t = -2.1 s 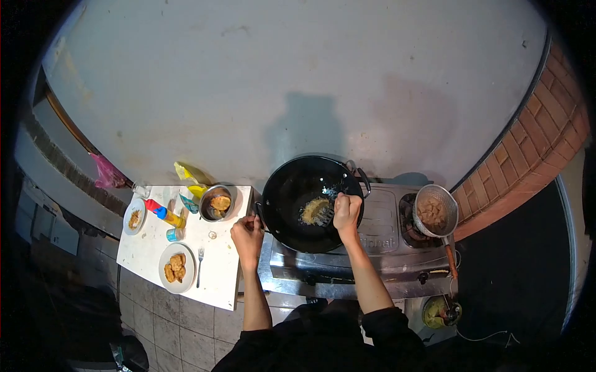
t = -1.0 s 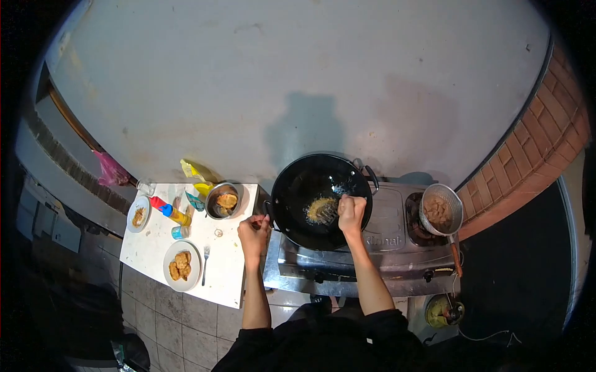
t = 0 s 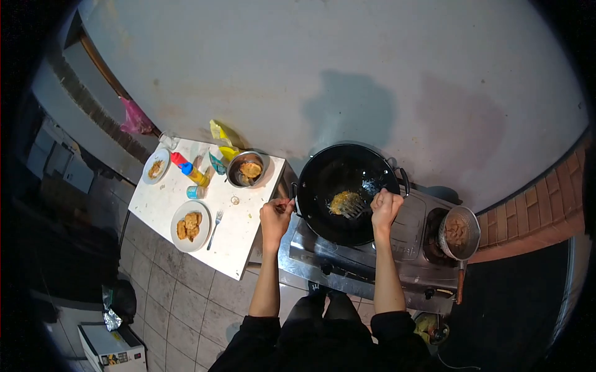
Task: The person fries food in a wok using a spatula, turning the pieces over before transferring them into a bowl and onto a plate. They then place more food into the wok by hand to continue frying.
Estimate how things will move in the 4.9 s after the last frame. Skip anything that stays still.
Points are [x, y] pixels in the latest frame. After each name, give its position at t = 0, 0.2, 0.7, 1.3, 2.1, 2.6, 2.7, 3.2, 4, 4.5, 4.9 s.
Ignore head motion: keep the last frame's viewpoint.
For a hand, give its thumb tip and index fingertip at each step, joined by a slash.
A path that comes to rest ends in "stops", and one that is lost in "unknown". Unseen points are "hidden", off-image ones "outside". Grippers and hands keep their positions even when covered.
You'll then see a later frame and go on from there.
slotted metal spatula: [365, 209] [375, 212] [375, 204] [368, 212] [377, 211] [379, 208] [384, 207] [370, 208] [368, 214] [374, 218] [382, 209]
golden fritter: [345, 203] [354, 206] [353, 200] [345, 207] [355, 207] [354, 208] [354, 208] [352, 202] [354, 205] [357, 209] [358, 209]
right hand: [384, 191]/[383, 209] [394, 192]/[393, 212] [393, 181]/[393, 201] [388, 191]/[388, 210] [397, 188]/[396, 207] [398, 191]/[397, 210] [405, 187]/[403, 207] [393, 192]/[391, 210] [388, 197]/[388, 215] [396, 201]/[395, 218] [412, 199]/[407, 217]

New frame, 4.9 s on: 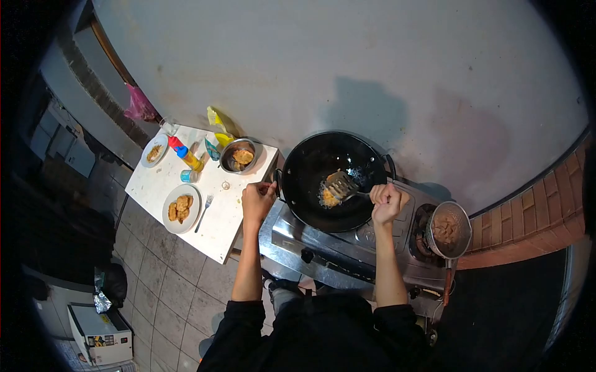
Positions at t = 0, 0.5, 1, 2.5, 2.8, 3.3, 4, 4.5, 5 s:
slotted metal spatula: [360, 193] [361, 200] [353, 201] [358, 202] [356, 202] [348, 200] [352, 200] [359, 197] [374, 197]
left hand: [276, 183]/[270, 186] [275, 186]/[269, 187] [275, 186]/[270, 190] [276, 188]/[272, 188] [275, 189]/[269, 190] [277, 188]/[273, 188] [276, 190]/[272, 191] [276, 189]/[271, 190] [271, 216]/[270, 221]
right hand: [393, 184]/[387, 203] [384, 183]/[382, 203] [375, 185]/[372, 204] [378, 180]/[378, 199] [376, 179]/[375, 198] [365, 176]/[365, 196] [364, 176]/[366, 196] [377, 178]/[377, 199] [402, 178]/[399, 200]

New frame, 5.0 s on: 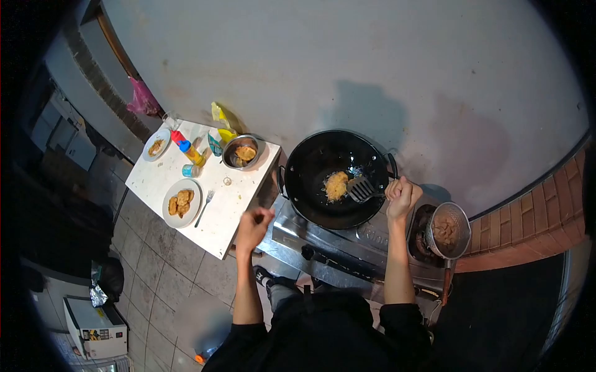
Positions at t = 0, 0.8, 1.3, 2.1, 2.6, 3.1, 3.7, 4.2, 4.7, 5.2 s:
slotted metal spatula: [376, 194] [365, 197] [364, 193] [350, 193] [358, 189] [363, 194] [351, 192] [348, 194] [357, 190] [351, 191]
golden fritter: [336, 186] [336, 186] [336, 186] [315, 181] [328, 186] [326, 183] [316, 180] [314, 181] [322, 182] [330, 185]
left hand: [274, 211]/[273, 216] [306, 260]/[298, 262] [281, 212]/[277, 213] [271, 180]/[267, 178] [272, 181]/[268, 179] [277, 185]/[269, 180] [273, 183]/[266, 180] [273, 181]/[266, 178] [273, 182]/[265, 176] [277, 182]/[270, 178]
right hand: [405, 176]/[401, 198] [388, 178]/[386, 198] [367, 171]/[373, 185] [369, 165]/[371, 184] [379, 162]/[379, 183] [371, 169]/[374, 184] [366, 169]/[372, 188] [371, 171]/[373, 189] stops

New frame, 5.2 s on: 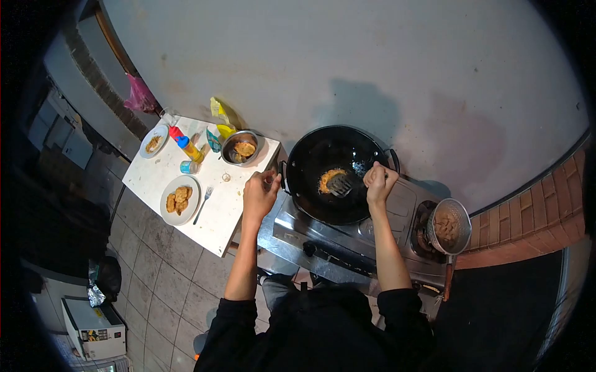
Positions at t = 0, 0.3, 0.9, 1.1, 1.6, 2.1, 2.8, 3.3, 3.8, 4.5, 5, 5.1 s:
slotted metal spatula: [355, 186] [354, 186] [357, 189] [363, 190] [367, 191] [376, 200] [373, 207] [373, 216] [371, 227] [377, 226] stops
left hand: [279, 177]/[272, 173] [280, 176]/[273, 173] [280, 176]/[275, 175] [280, 175]/[275, 176] [281, 177]/[275, 177] [280, 176]/[274, 176] [281, 175]/[274, 175] [280, 175]/[275, 175] [281, 175]/[275, 174] [270, 183]/[267, 185] [236, 219]/[238, 218] [231, 224]/[233, 226]
right hand: [376, 162]/[377, 182] [376, 166]/[375, 185] [373, 166]/[370, 184] [378, 167]/[375, 185] [391, 173]/[387, 194] [396, 191]/[392, 206] [398, 236]/[399, 224] [395, 243]/[398, 230] [392, 251]/[396, 239] [395, 245]/[402, 223] [220, 173]/[221, 168] [227, 165]/[229, 163]

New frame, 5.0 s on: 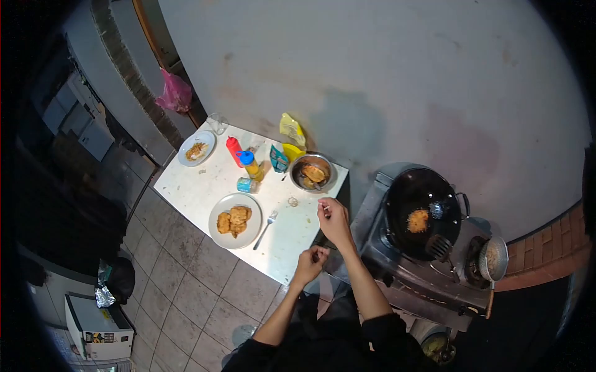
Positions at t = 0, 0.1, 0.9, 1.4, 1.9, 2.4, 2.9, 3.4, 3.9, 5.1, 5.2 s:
golden fritter: [315, 173] [315, 173] [313, 168] [295, 166] [233, 214] [225, 221] [221, 220] [223, 221] [224, 219] [229, 218] [229, 218]
left hand: [326, 253]/[327, 253] [317, 257]/[317, 259] [276, 239]/[277, 240] [261, 236]/[263, 235] [221, 252]/[224, 252] [219, 255]/[222, 256] [223, 242]/[226, 241] [220, 247]/[223, 246] [217, 244]/[220, 244] [357, 235]/[358, 232] [369, 231]/[369, 226]
right hand: [321, 207]/[322, 202] [311, 194]/[312, 192] [309, 172]/[311, 165] [299, 166]/[302, 165] [237, 212]/[238, 212] [230, 234]/[226, 223] [231, 230]/[223, 210] [232, 232]/[221, 210] [228, 219]/[224, 198] [439, 286]/[450, 274] [452, 285]/[465, 273]

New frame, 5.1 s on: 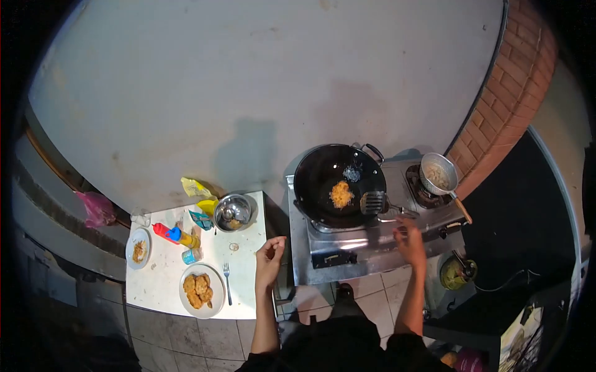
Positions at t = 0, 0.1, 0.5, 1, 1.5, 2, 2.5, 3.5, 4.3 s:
slotted metal spatula: [392, 206] [392, 206] [385, 210] [387, 184] [373, 181] [361, 187] [358, 192] [363, 189] [367, 179]
left hand: [285, 243]/[286, 240] [293, 233]/[292, 229] [301, 216]/[297, 217] stops
right hand: [396, 234]/[398, 218] [411, 223]/[414, 206] [408, 220]/[410, 208] [415, 201]/[416, 198] [389, 166]/[388, 176] [375, 172]/[374, 177] [368, 181]/[372, 187] [371, 182]/[376, 188] [367, 162]/[372, 166]

